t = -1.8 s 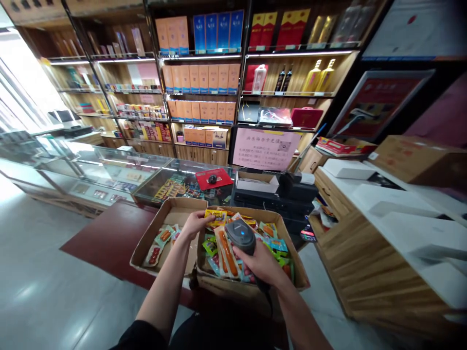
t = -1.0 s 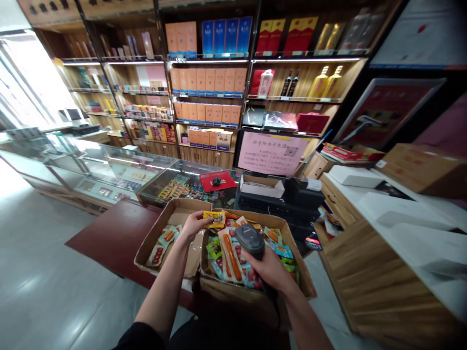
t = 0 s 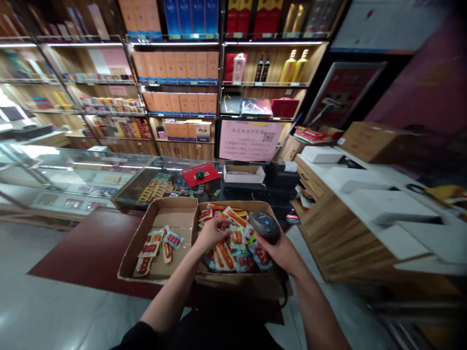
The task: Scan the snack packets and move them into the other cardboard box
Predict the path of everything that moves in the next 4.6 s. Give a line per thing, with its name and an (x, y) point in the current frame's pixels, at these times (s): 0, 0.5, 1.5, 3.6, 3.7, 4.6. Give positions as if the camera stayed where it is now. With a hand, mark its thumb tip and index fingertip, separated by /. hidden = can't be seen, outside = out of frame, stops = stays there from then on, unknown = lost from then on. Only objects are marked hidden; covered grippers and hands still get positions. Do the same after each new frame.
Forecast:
gray handheld barcode scanner: (265, 227) (290, 234) (268, 241) hidden (256, 225) (267, 225)
blue sausage snack packet: hidden hidden (232, 230) (213, 220) (192, 221) hidden
left hand: (231, 232)/(231, 225) (255, 243)/(267, 236) (234, 234)/(229, 230) (214, 219)/(209, 218) (194, 220)/(190, 220) (239, 229)/(233, 223)
right hand: (254, 235)/(259, 245) (278, 243)/(287, 259) (267, 261)/(275, 264) unknown

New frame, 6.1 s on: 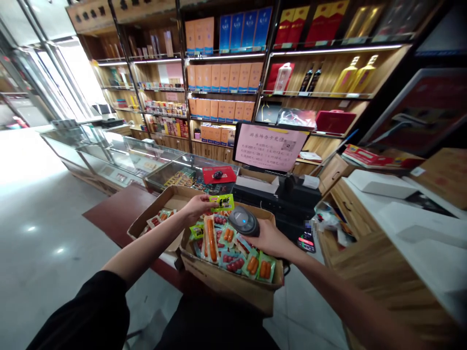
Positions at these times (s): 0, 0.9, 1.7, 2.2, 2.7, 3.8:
gray handheld barcode scanner: (244, 222) (237, 221) (268, 224) (278, 226) (275, 227) (240, 222)
blue sausage snack packet: hidden hidden (249, 241) (265, 239) (261, 239) (213, 207)
left hand: (221, 205)/(216, 202) (168, 201)/(164, 200) (237, 218)/(234, 213) (259, 242)/(261, 236) (261, 235)/(260, 226) (214, 206)/(204, 203)
right hand: (242, 236)/(241, 225) (236, 235)/(236, 228) (265, 237)/(264, 226) (276, 239)/(274, 233) (272, 239)/(272, 234) (239, 237)/(240, 230)

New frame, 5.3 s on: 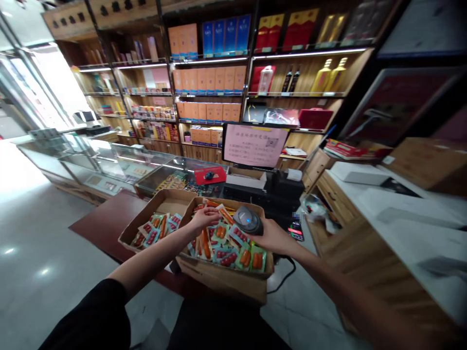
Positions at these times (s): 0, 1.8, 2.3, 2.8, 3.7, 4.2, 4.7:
gray handheld barcode scanner: (248, 221) (247, 222) (241, 219) (235, 217) (262, 225) (261, 221) (251, 222)
blue sausage snack packet: (239, 235) (222, 206) (194, 204) (184, 210) (170, 219) hidden hidden
long yellow sausage packet: hidden hidden hidden hidden (232, 214) (232, 211) (221, 202)
left hand: (223, 215)/(218, 212) (223, 203)/(215, 201) (194, 200)/(187, 200) (182, 200)/(178, 201) (228, 220)/(234, 222) (227, 211)/(225, 214) (224, 207)/(221, 203)

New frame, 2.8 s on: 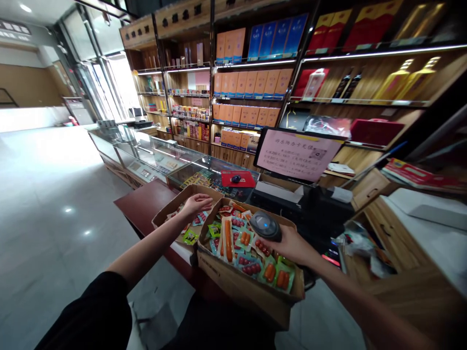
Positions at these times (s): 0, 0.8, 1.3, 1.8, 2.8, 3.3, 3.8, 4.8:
gray handheld barcode scanner: (266, 227) (296, 243) (296, 239) (284, 237) (271, 240) (264, 232) (273, 234) (296, 241)
blue sausage snack packet: (213, 209) (198, 214) hidden hidden hidden hidden hidden hidden
long yellow sausage packet: hidden (257, 223) (258, 219) (248, 208) (243, 202) (197, 196) (182, 214) (182, 214)
left hand: (214, 199)/(208, 198) (254, 228)/(260, 232) (256, 219)/(252, 222) (254, 214)/(250, 209) (248, 208)/(242, 202) (198, 199)/(193, 197) (228, 210)/(224, 207) (252, 199)/(249, 200)
right hand: (262, 239)/(262, 229) (290, 255)/(291, 245) (289, 251)/(290, 241) (278, 250)/(277, 236) (267, 254)/(265, 243) (260, 244)/(261, 238) (271, 248)/(270, 236) (290, 253)/(290, 245)

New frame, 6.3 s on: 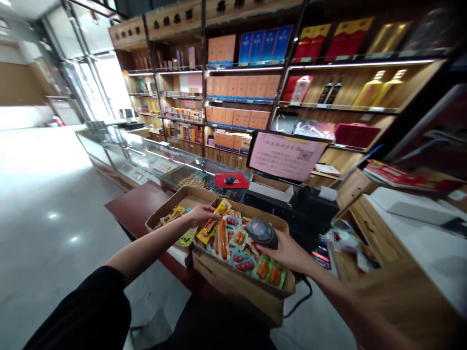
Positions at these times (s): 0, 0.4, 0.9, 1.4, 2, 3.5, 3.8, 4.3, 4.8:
gray handheld barcode scanner: hidden (252, 229) (272, 235) (281, 241) (272, 239) (256, 229) (267, 234) (287, 242) (291, 244)
long yellow sausage packet: (214, 221) (184, 221) (184, 221) (184, 221) hidden hidden hidden hidden hidden
lime green snack packet: hidden hidden hidden hidden (247, 215) (191, 227) (191, 227) hidden hidden
left hand: (222, 217)/(217, 214) (190, 199)/(186, 197) (232, 229)/(230, 222) (242, 254)/(246, 240) (248, 219)/(243, 213) (196, 200)/(194, 200) (225, 212)/(221, 212) (252, 248)/(260, 241) (257, 252)/(261, 252)

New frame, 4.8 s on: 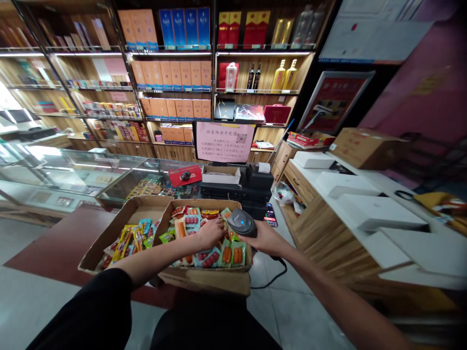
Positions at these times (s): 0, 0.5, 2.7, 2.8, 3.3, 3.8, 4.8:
gray handheld barcode scanner: (242, 224) (232, 222) (239, 220) (245, 220) (245, 223) (239, 224) (222, 226)
small yellow snack packet: hidden hidden hidden hidden (213, 215) (212, 210) (194, 207)
left hand: (219, 241)/(223, 238) (206, 205)/(202, 203) (209, 212)/(205, 211) (216, 214)/(213, 212) (213, 215)/(211, 214) (210, 214)/(209, 207) (199, 205)/(194, 203)
right hand: (239, 237)/(238, 227) (230, 236)/(230, 227) (237, 234)/(236, 223) (242, 234)/(240, 223) (242, 236)/(241, 225) (237, 239)/(235, 228) (219, 241)/(215, 226)

